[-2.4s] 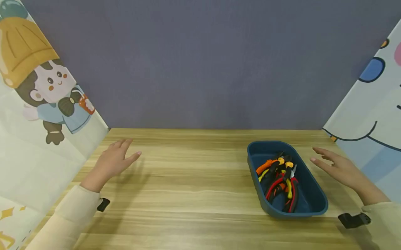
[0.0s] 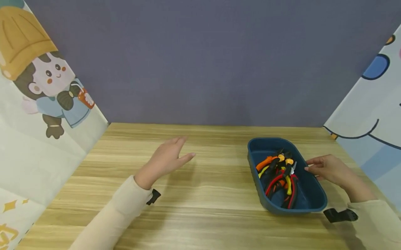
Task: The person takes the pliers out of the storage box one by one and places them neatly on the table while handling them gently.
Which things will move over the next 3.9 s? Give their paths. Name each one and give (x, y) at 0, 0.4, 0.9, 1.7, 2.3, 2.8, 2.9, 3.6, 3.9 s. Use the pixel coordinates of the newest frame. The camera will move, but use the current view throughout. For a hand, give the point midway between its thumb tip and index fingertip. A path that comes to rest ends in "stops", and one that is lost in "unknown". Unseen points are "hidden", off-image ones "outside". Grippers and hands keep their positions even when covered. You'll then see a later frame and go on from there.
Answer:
left hand: (192, 145) (202, 145) (220, 147) (251, 146) (272, 157) (280, 166) (280, 167) (285, 180) (289, 180)

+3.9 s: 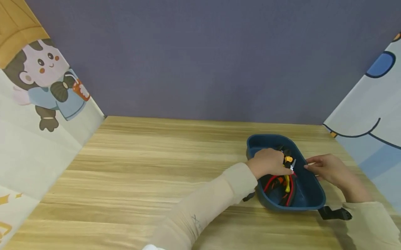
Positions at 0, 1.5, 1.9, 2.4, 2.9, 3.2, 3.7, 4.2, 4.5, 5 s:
black and yellow combination pliers: (286, 160) (292, 160) (290, 158) (285, 156) (281, 155) (277, 155) (265, 155) (255, 157) (247, 156) (240, 155)
left hand: (289, 176) (294, 171) (293, 167) (288, 167) (279, 168) (274, 168) (263, 170) (253, 174) (245, 173) (238, 173)

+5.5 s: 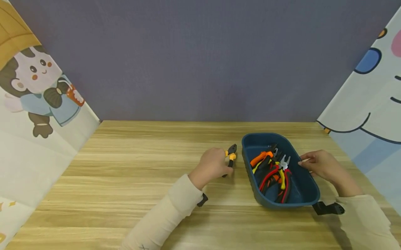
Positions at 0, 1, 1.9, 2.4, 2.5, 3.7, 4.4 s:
black and yellow combination pliers: (231, 157) (224, 164) (229, 167) (231, 167) (231, 167) (232, 169) (233, 178)
left hand: (229, 173) (224, 175) (231, 181) (233, 184) (234, 184) (235, 182) (236, 172)

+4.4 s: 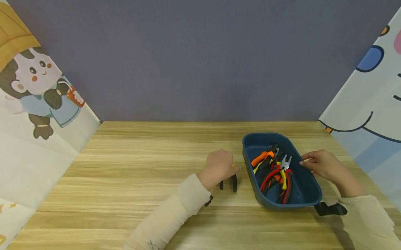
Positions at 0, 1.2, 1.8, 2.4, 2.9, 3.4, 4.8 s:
left hand: (236, 172) (259, 163) (267, 162) (275, 162) stops

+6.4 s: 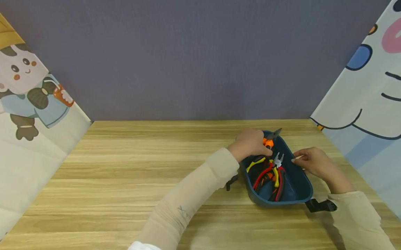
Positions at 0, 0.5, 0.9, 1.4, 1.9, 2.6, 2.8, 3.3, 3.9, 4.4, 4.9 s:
orange and black needle-nose pliers: (266, 144) (251, 142) (237, 146) (224, 150) (216, 153) (204, 158) (204, 160) (203, 162) (205, 163) stops
left hand: (268, 154) (252, 153) (240, 157) (225, 159) (218, 163) (207, 166) (207, 168) (206, 171) (207, 173) stops

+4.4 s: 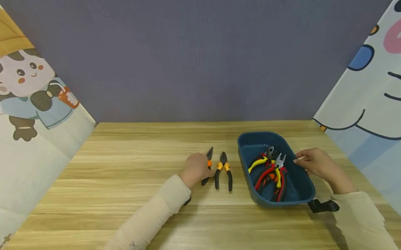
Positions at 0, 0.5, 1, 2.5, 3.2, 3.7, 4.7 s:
left hand: (210, 176) (210, 175) (210, 172) (245, 166) (256, 163) (262, 168) (274, 175)

